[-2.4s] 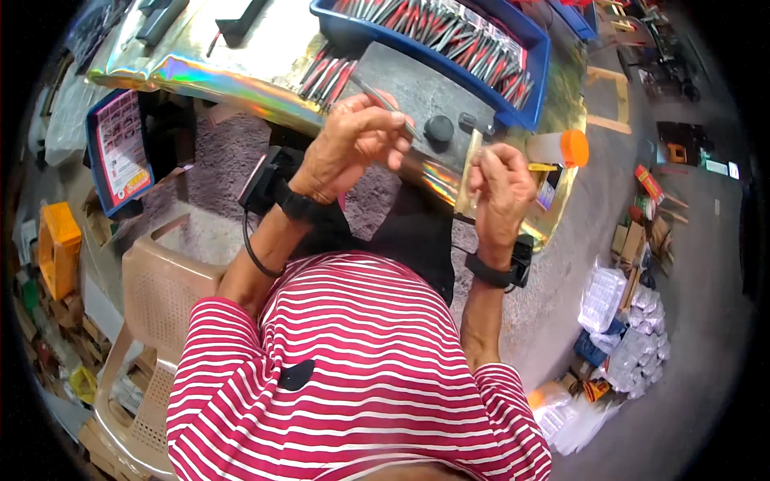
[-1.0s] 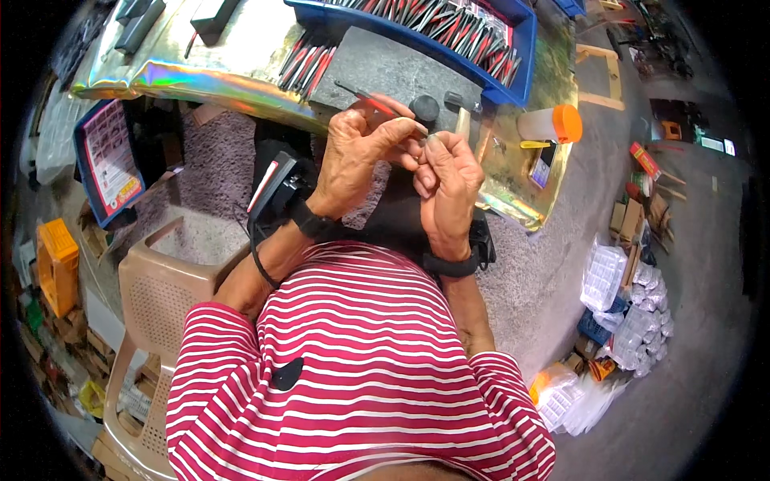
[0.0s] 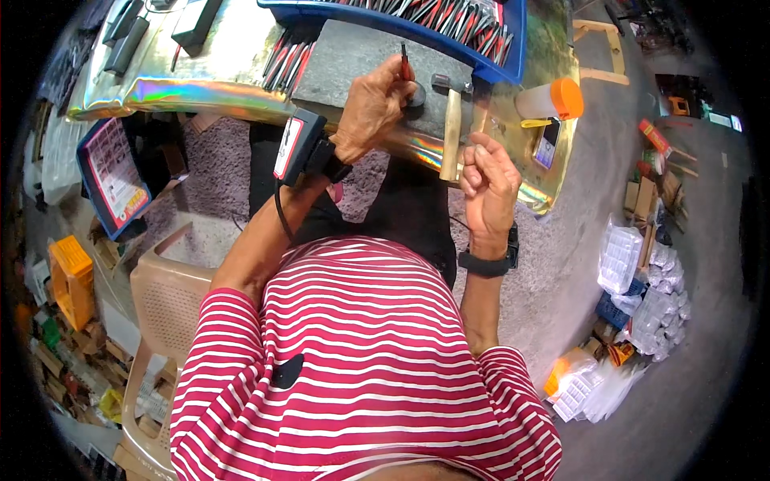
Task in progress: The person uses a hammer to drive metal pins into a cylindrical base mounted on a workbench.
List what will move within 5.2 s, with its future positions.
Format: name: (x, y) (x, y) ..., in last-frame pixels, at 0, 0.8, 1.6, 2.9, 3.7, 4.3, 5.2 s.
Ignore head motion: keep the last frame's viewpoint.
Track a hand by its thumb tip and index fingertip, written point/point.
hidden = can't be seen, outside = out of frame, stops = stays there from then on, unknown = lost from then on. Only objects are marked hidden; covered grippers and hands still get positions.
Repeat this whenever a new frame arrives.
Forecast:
wooden-handled hammer: (452, 123) (452, 123) (448, 124) (649, 176) (451, 119) stops
red and black metal tweezers: (407, 70) (401, 66) (421, 80) (434, 89) (393, 29) hidden hidden
left hand: (411, 85)/(412, 81) (410, 81)/(408, 79) (418, 96)/(417, 85) (427, 97)/(426, 90) (393, 45)/(395, 30) outside (237, 15)/(237, 1)
right hand: (482, 149)/(477, 136) (466, 152)/(465, 146) (443, 146)/(435, 153) (591, 177)/(583, 180) (458, 145)/(446, 159) (499, 144)/(489, 149) (493, 133)/(494, 134)

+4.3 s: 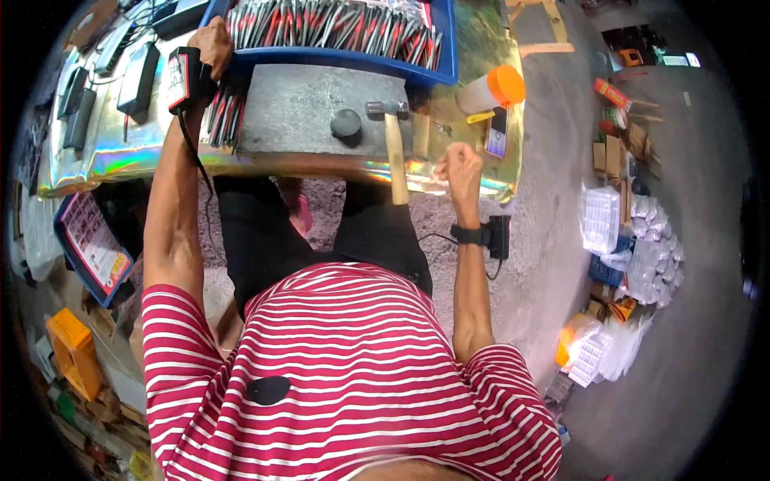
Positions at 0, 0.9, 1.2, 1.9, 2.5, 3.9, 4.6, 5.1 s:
red and black metal tweezers: hidden hidden hidden hidden (214, 115) (310, 158) (295, 149) (323, 122)
left hand: (225, 32)/(217, 32) (173, 74)/(171, 60) (199, 119)/(200, 109) (218, 107)/(213, 101) (204, 118)/(203, 119) (314, 160)/(326, 149) (327, 155)/(333, 148) (343, 135)/(346, 128)
right hand: (448, 146)/(440, 153) (443, 135)/(445, 135) (444, 138)/(453, 146) (444, 136)/(455, 151) (449, 129)/(448, 127) (361, 159)/(361, 158) (357, 157)/(357, 158) (366, 156)/(356, 143)

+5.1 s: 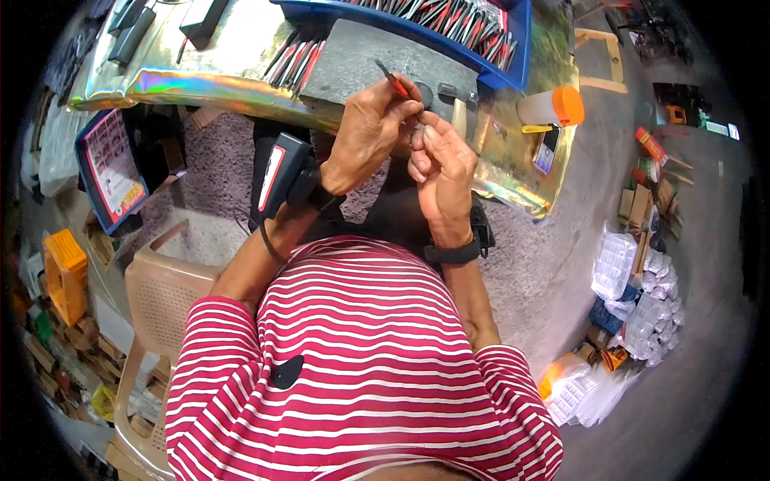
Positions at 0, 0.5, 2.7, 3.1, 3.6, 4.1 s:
wooden-handled hammer: (460, 120) (460, 120) (460, 120) (457, 130) (458, 128) (621, 155)
red and black metal tweezers: (398, 87) (409, 73) (410, 71) (423, 78) (440, 88) (436, 90)
left hand: (416, 105)/(420, 98) (417, 90)/(418, 84) (413, 88)/(413, 82) (418, 93)/(422, 85) (423, 104)/(430, 90) (425, 104)/(432, 90)
right hand: (433, 130)/(424, 116) (461, 144)/(452, 129) (474, 155)/(470, 148) (457, 152)/(455, 159) (457, 148)/(448, 152) (582, 186)/(577, 176)

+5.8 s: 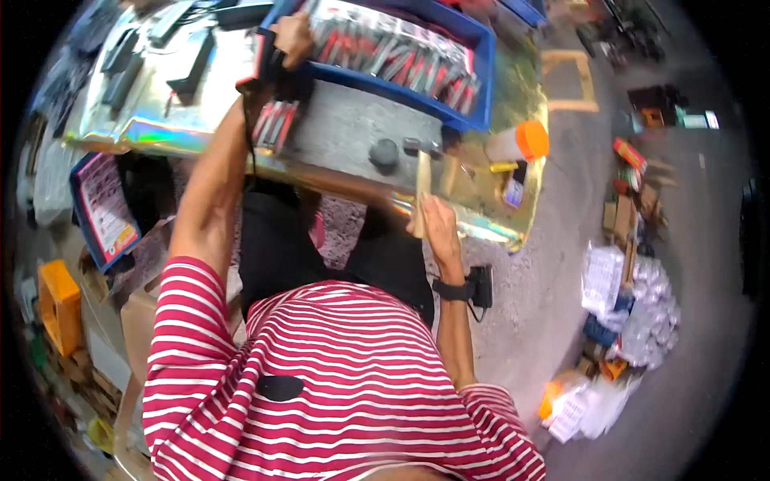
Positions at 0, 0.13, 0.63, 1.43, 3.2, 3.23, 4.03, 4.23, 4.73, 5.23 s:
wooden-handled hammer: (423, 180) (388, 169) stops
red and black metal tweezers: hidden hidden hidden hidden (312, 138) (315, 139) (338, 157) stops
left hand: (311, 29)/(308, 24) (288, 34)/(287, 29) (299, 29)/(298, 19) (232, 123)/(233, 113) (329, 144)/(333, 140) (334, 147)/(340, 141) (353, 158)/(368, 164) (352, 160)/(367, 166) (357, 167)/(364, 172) (358, 170)/(363, 172)
right hand: (429, 196)/(420, 210) (441, 192)/(428, 205) (475, 188)/(473, 186) (472, 181)/(476, 181) (416, 175)/(410, 166) (408, 176)/(401, 167) (385, 187)/(386, 175) (386, 188)/(386, 176) (383, 193)/(385, 182) (384, 191)/(388, 183)

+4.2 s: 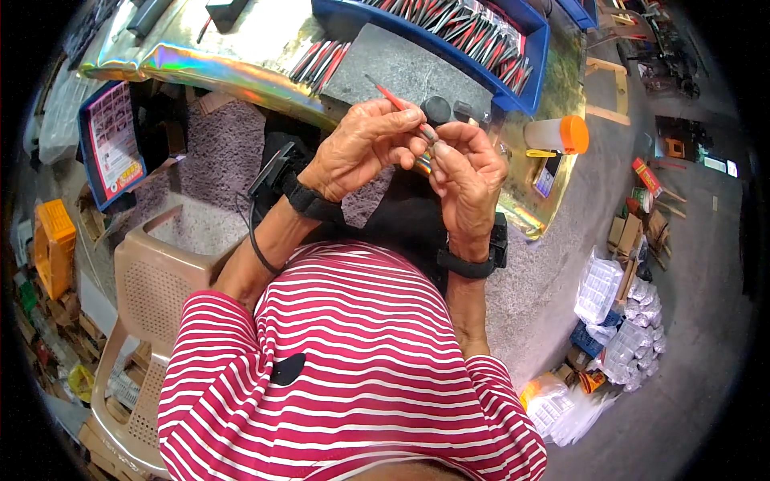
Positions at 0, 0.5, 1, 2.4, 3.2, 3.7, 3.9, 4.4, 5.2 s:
red and black metal tweezers: (396, 101) (395, 101) (392, 103) (394, 101) (391, 106) (391, 110) (385, 111) (373, 115) (420, 75)
left hand: (413, 107)/(425, 117) (416, 116)/(420, 123) (415, 119)/(416, 124) (409, 121)/(414, 120) (404, 125)/(408, 128) (401, 128)/(406, 129) unknown
right hand: (443, 142)/(443, 131) (436, 148)/(439, 138) (435, 147)/(439, 140) (430, 155)/(429, 145) (421, 158)/(420, 151) (417, 158)/(416, 149) (415, 158)/(415, 150) (412, 158)/(409, 153) (483, 156)/(481, 151)

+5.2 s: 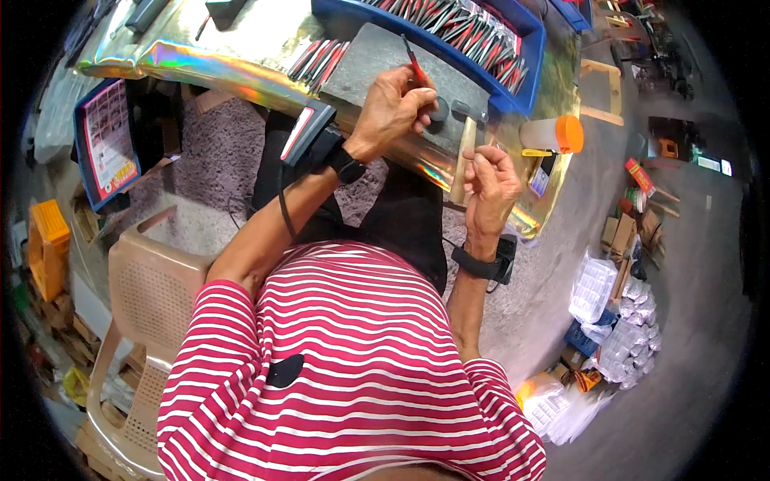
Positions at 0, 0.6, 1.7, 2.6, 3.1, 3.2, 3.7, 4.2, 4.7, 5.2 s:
wooden-handled hammer: (466, 147) (466, 147) (468, 147) (469, 150) (482, 149) (510, 144) (523, 138) (529, 144) (478, 131) (461, 137)
red and black metal tweezers: (420, 73) (432, 76) (434, 81) (448, 98) (452, 105) (453, 106) (456, 101) (458, 108) (450, 88) outside
left hand: (435, 89)/(433, 91) (437, 95)/(435, 95) (438, 100)/(436, 95) (430, 109)/(444, 98) (440, 114)/(446, 107) (441, 114)/(446, 107) (441, 119)/(448, 111) (447, 118)/(449, 111) (441, 107)/(448, 92) outside
right hand: (481, 154)/(479, 150) (471, 163)/(473, 163) (453, 159)/(463, 163) (456, 157)/(460, 167) (470, 160)/(464, 165) (496, 160)/(487, 168) (517, 164)/(524, 155) (521, 166)/(525, 165) (462, 145)/(466, 130) (448, 153)/(464, 132)

